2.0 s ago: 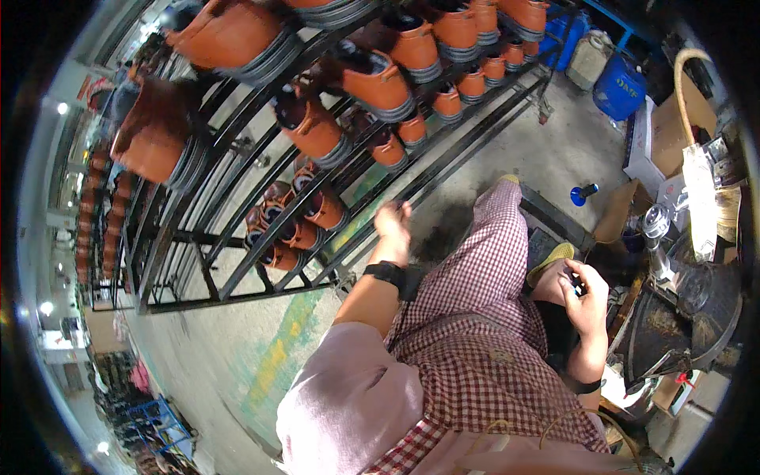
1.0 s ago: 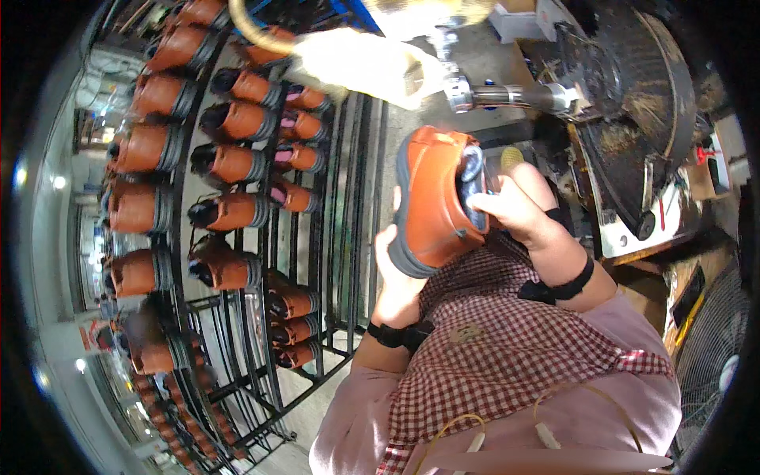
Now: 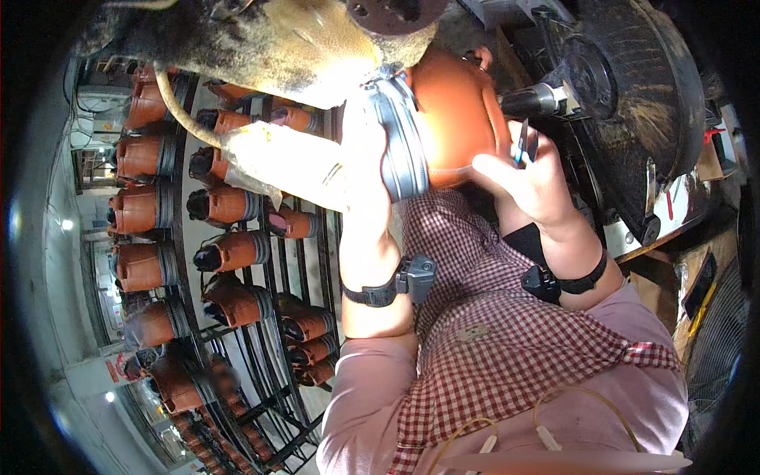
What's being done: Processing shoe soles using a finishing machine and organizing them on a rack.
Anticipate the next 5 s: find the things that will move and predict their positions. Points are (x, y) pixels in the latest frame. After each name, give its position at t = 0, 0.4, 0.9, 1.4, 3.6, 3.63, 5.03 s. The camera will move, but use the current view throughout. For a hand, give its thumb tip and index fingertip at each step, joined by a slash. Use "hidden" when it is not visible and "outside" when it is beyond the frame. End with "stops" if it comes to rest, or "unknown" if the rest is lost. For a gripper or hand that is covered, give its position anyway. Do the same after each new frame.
brown leather boot: (442, 125) (442, 130) (456, 176) (445, 161) (479, 181) (476, 179) (451, 113)
blue-handled thread snips: (522, 144) (530, 131) (544, 129) (546, 138) hidden hidden (545, 173)
left hand: (370, 122)/(373, 97) (359, 100)/(381, 90) (414, 181)/(391, 153) (448, 236)/(390, 164) (453, 233)/(412, 172) (446, 227)/(409, 168) (369, 107)/(380, 101)
right hand: (472, 165)/(476, 146) (484, 144)/(495, 137) (497, 132)/(518, 140) (535, 105)/(511, 97) (528, 136)/(501, 119) (529, 134)/(500, 119) (534, 168)/(534, 161)

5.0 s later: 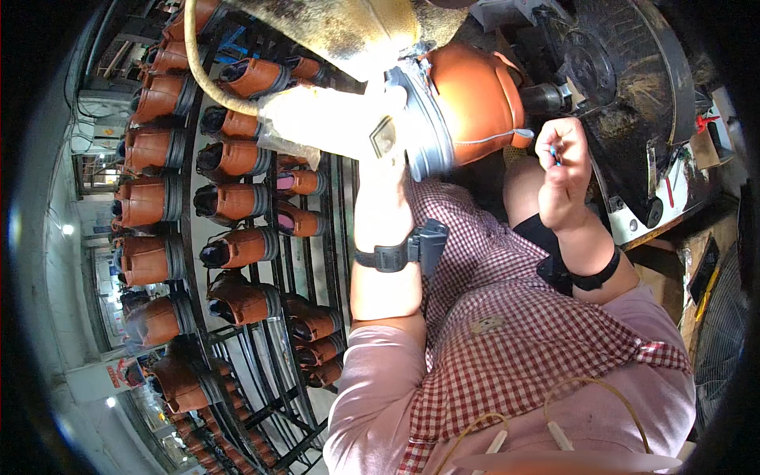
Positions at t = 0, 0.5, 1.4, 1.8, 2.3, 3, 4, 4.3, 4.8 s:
brown leather boot: (457, 109) (358, 170) (337, 172) (333, 172) (374, 183) (372, 177) (416, 186) (394, 181) (409, 190)
blue-handled thread snips: (555, 154) (455, 200) (413, 192) (412, 191) (448, 180) (450, 192) (446, 201) (445, 203) (496, 133)
left hand: (384, 95)/(393, 92) (397, 222)/(321, 192) (389, 224)/(315, 192) (390, 234)/(314, 199) (387, 220)/(333, 176) (393, 227)/(334, 184) (398, 228)/(354, 180) (402, 230)/(354, 183) (382, 224)/(333, 183)
right hand: (545, 149)/(543, 144) (436, 205)/(446, 189) (409, 203)/(397, 176) (394, 216)/(387, 187) (419, 193)/(411, 170) (420, 201)/(413, 183) (435, 194)/(453, 168) (428, 204)/(419, 174) (478, 132)/(488, 119)

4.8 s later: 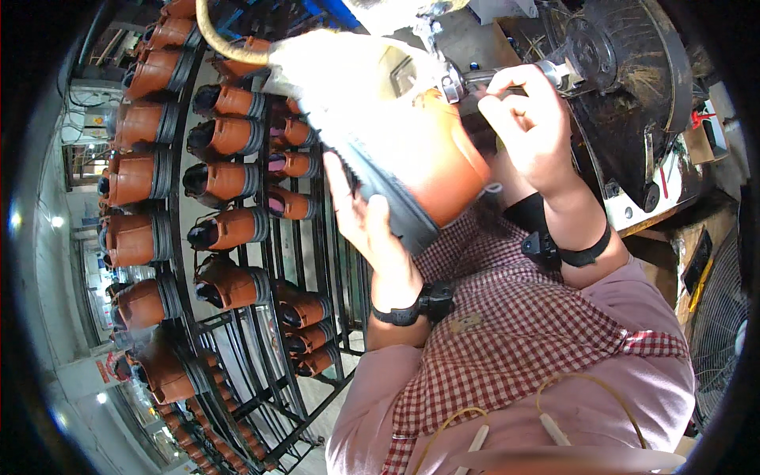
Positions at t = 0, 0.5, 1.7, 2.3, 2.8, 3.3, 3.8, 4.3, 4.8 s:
brown leather boot: (410, 160) (457, 90) (466, 96) (459, 82) (380, 145) (340, 155) (312, 153) (364, 173) (312, 255)
blue-handled thread snips: (499, 108) (529, 68) (541, 121) (544, 107) (550, 124) (440, 174) (403, 162) (471, 181) (509, 194)
left hand: (382, 194)/(330, 153) (401, 107)/(391, 78) (408, 98)/(398, 71) (383, 69)/(385, 57) (344, 164)/(310, 137) (388, 192)/(308, 183) (394, 200)/(314, 186) (335, 237)/(303, 179) (312, 284)/(319, 259)
right hand: (483, 103)/(493, 91) (506, 61)/(501, 64) (500, 131)/(501, 127) (504, 100)/(507, 108) (556, 89)/(544, 95) (411, 178)/(435, 162) (371, 166)/(356, 113) (440, 178)/(430, 172) (496, 205)/(484, 189)

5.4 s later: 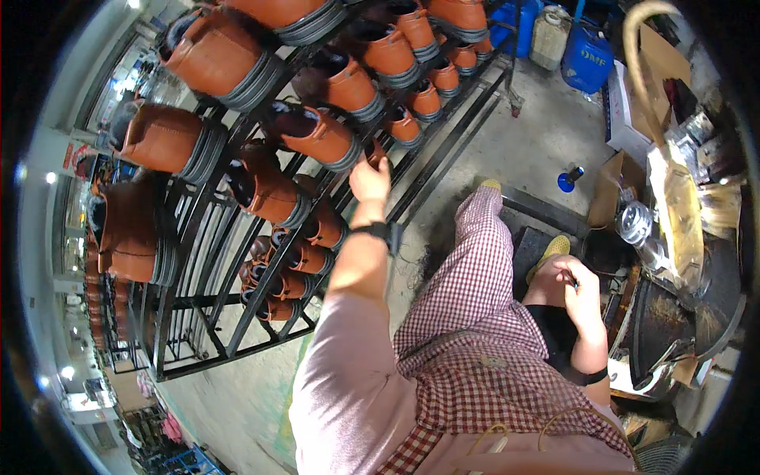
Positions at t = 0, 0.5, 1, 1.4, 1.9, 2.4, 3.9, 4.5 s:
brown leather boot: (375, 154) (528, 226) (542, 259) (650, 232) (650, 239) (650, 238) (625, 253) (649, 233)
blue-handled thread snips: (571, 280) (566, 265) (582, 279) (647, 255) (641, 278) (646, 272) hidden hidden
left hand: (383, 156)/(364, 149) (533, 276)/(514, 272) (482, 263)/(478, 221) (617, 195)/(615, 164) (616, 192)/(610, 158) (619, 193)/(613, 162) (614, 285)/(607, 193) (616, 291)/(584, 183)
right hand: (573, 286)/(558, 265) (547, 259)/(544, 267) (568, 274)/(565, 273) (626, 240)/(625, 229) (617, 266)/(626, 251) (623, 258)/(631, 243) (649, 248)/(639, 231) (652, 241)/(659, 212)

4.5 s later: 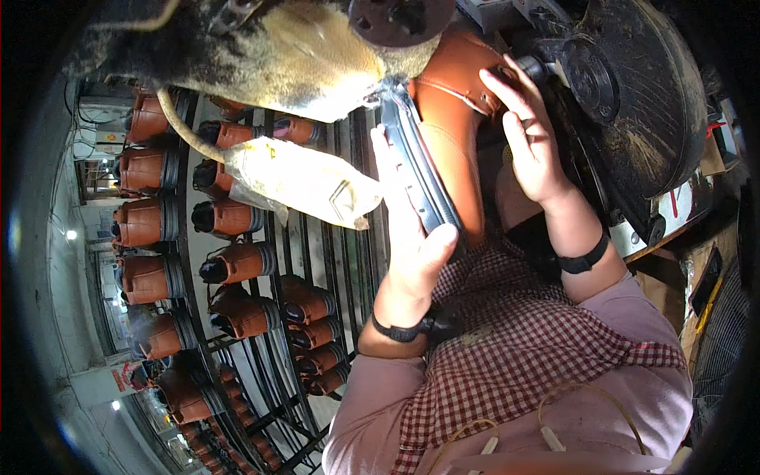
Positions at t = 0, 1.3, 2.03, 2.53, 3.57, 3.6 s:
brown leather boot: (445, 137) (440, 123) (471, 176) (476, 188) (442, 136) (443, 135)
left hand: (453, 229)/(382, 148) (372, 121)/(397, 94) (397, 125)/(391, 94) (469, 234)/(411, 169) (385, 139)/(361, 100) (381, 133)/(356, 96)
right hand: (510, 111)/(485, 79) (484, 89)/(464, 63) (512, 162)/(509, 136) (521, 164)/(507, 132) (530, 159)/(506, 121) (532, 156)/(508, 119)

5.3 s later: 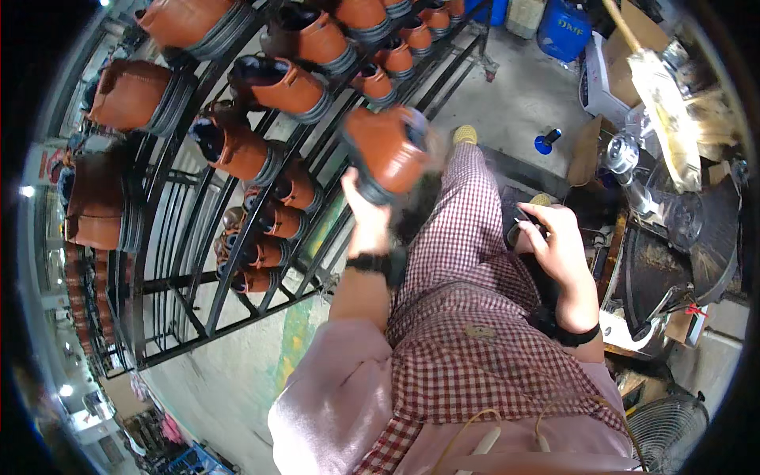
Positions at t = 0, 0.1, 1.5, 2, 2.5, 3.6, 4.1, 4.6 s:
brown leather boot: (385, 151) (358, 138) (335, 143) stops
brown leather boot: (373, 83) (373, 83) (529, 213) (592, 154) (612, 164) (601, 189) (602, 194) (595, 169)
blue-handled thread snips: (531, 222) (536, 220) (564, 223) (630, 201) (634, 222) (650, 218) (654, 197) (629, 200)
left hand: (354, 167)/(376, 154) (337, 165)/(356, 153) (504, 187)/(546, 186) (581, 121)/(566, 81) (617, 129)/(610, 108) (589, 134)/(586, 133) (589, 260)/(559, 172) (590, 164)/(570, 122)
right hand: (521, 226)/(524, 209) (522, 225)/(525, 207) (550, 222)/(547, 219) (601, 189)/(606, 173) (610, 205)/(613, 199) (630, 192)/(636, 197) (647, 180)/(638, 169) (640, 181)/(641, 157)

